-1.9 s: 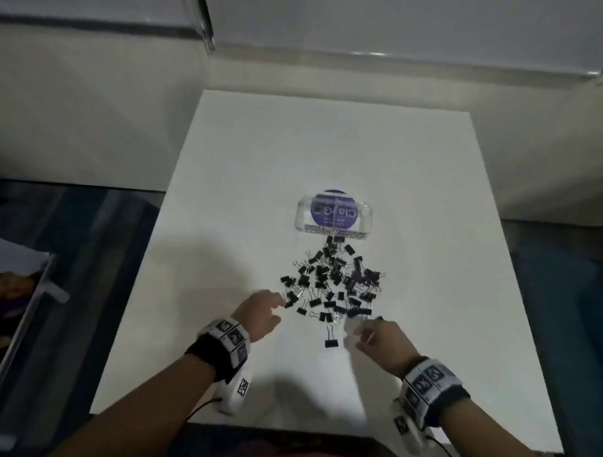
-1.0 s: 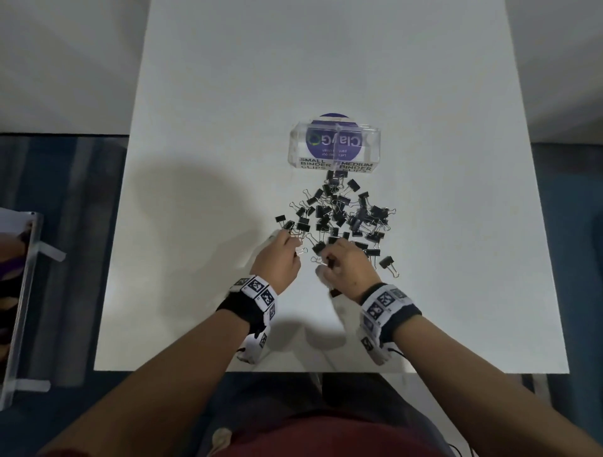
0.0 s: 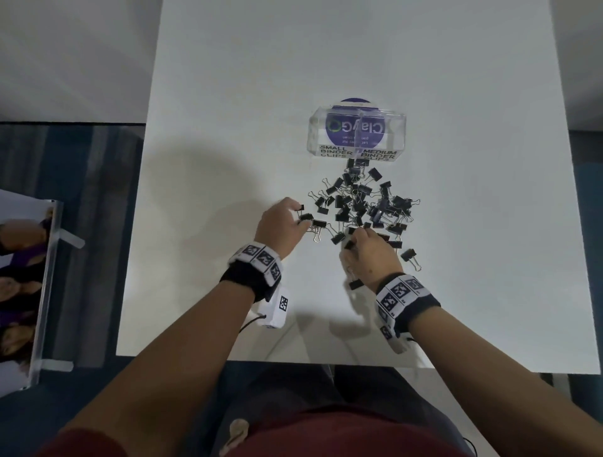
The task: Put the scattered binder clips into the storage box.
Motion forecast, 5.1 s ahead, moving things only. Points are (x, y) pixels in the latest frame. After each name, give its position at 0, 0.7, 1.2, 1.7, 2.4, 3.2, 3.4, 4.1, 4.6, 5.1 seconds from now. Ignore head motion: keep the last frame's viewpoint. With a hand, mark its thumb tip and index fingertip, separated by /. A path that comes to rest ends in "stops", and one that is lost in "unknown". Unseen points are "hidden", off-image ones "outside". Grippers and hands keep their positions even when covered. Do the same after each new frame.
small black binder clip: hidden hidden hidden (302, 240) (302, 240) (302, 240) (302, 240) (303, 240) (300, 209) hidden
small black binder clip: (301, 207) (313, 174) (317, 156) (321, 137) (321, 137) (321, 137) hidden hidden hidden hidden
left hand: (307, 221)/(300, 211) (309, 169)/(311, 180) (312, 146)/(325, 140) (296, 220)/(298, 212) (336, 210)/(321, 193) (319, 181)/(314, 177) (334, 108)/(330, 105) (291, 239)/(305, 230) (297, 212)/(292, 214) (300, 239)/(296, 226)
right hand: (348, 245)/(354, 240) (366, 170)/(362, 177) (353, 146)/(340, 148) (317, 236)/(308, 228) (350, 186)/(351, 188) (344, 146)/(352, 148) (340, 120)/(344, 119) (334, 197)/(330, 180) (329, 192)/(333, 186) (349, 164)/(348, 171)

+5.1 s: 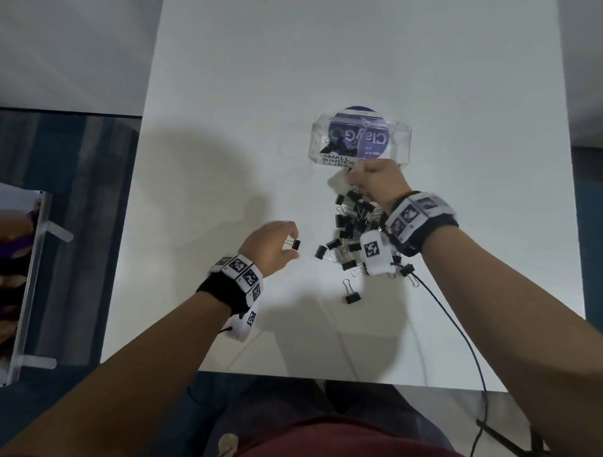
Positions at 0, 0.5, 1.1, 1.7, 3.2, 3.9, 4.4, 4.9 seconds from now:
small black binder clip: (295, 244) (325, 161) hidden hidden hidden hidden hidden hidden
left hand: (298, 251)/(294, 237) (328, 164)/(319, 155) (336, 195)/(337, 193) (337, 247)/(339, 214) (335, 218)/(351, 221) (348, 218)/(339, 212) (350, 204)/(355, 207) (359, 215)/(353, 207)
right hand: (352, 177)/(351, 184) (335, 194)/(342, 193) (342, 140)/(341, 131) (397, 260)/(403, 234) (417, 252)/(418, 245) (402, 232)/(405, 219) (400, 238)/(411, 237) (427, 236)/(438, 232)

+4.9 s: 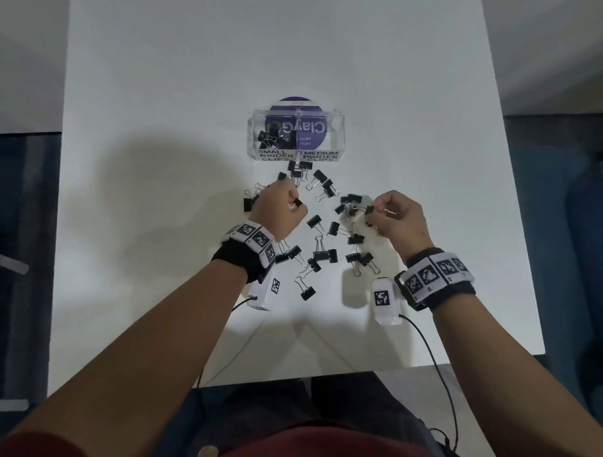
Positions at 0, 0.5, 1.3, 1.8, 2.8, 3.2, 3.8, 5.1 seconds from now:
left hand: (302, 205)/(295, 198) (274, 121)/(269, 112) (340, 212)/(353, 194) (315, 198)/(317, 198) (324, 187)/(319, 183) (275, 128)/(278, 124) (285, 186)/(293, 173) (270, 175)/(276, 170)
right hand: (369, 219)/(376, 213) (281, 123)/(285, 117) (352, 216)/(346, 210) (392, 218)/(381, 209) (332, 224)/(340, 219) (331, 188)/(335, 191) (307, 163)/(294, 167) (331, 213)/(318, 204)

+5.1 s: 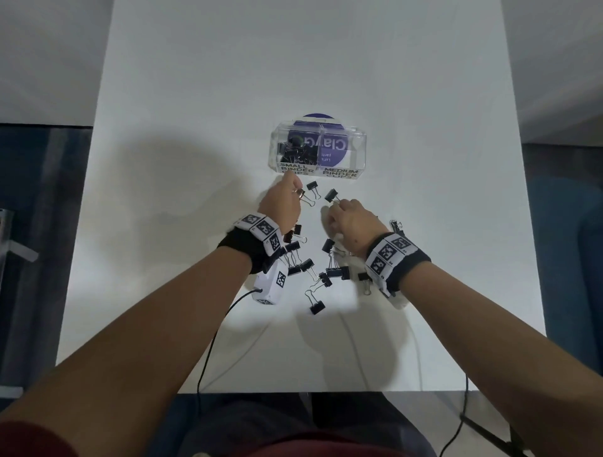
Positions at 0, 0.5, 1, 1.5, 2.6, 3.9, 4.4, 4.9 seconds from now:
left hand: (291, 191)/(297, 187) (308, 191)/(311, 184) (315, 178)/(303, 178) (272, 171)/(280, 163) (267, 212)/(263, 205) (287, 216)/(283, 222) (296, 155)/(301, 145) (316, 227)/(326, 222)
right hand: (347, 232)/(335, 223) (394, 236)/(381, 213) (343, 243)/(359, 243) (317, 164)/(325, 164) (307, 200)/(301, 196) (397, 246)/(393, 239) (374, 205)/(361, 197) (384, 186)/(370, 175)

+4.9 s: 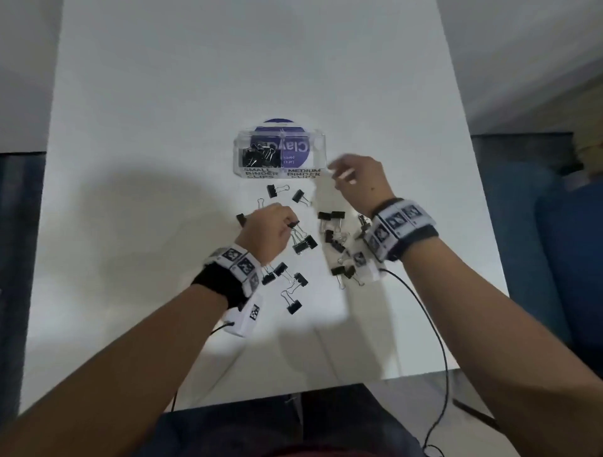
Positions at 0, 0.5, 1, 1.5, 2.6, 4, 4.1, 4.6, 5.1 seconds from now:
left hand: (285, 226)/(295, 221) (333, 262)/(342, 260) (320, 232)/(329, 227) (309, 199)/(320, 200) (241, 253)/(246, 220) (244, 248)/(242, 249) (241, 241)/(245, 235) (270, 245)/(260, 232) (271, 246)/(260, 244)
right hand: (346, 180)/(331, 171) (376, 252)/(378, 236) (364, 230)/(371, 216) (373, 215)/(364, 210) (296, 260)/(281, 243) (346, 233)/(345, 230) (325, 225)/(332, 232) (300, 242)/(304, 230) (302, 252)/(306, 241)

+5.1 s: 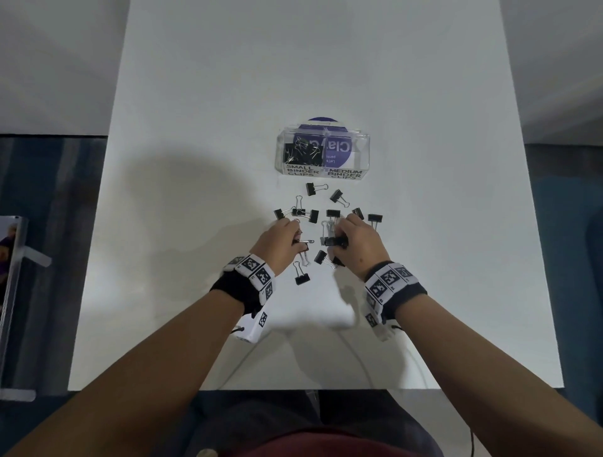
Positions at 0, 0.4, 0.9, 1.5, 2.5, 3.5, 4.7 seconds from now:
bunch of black binder clips: (334, 241) (346, 233) (349, 146) (346, 157) (346, 157) hidden hidden
left hand: (305, 243)/(295, 240) (338, 168)/(328, 169) (316, 169)/(318, 158) (302, 242)/(305, 215) (293, 231)/(296, 226) (319, 234)/(321, 200) (313, 215)/(314, 215)
right hand: (335, 252)/(340, 241) (340, 240)/(347, 236) (356, 153)/(355, 144) (323, 233)/(316, 211) (340, 237)/(339, 229) (357, 165)/(360, 161) (369, 221)/(361, 221)

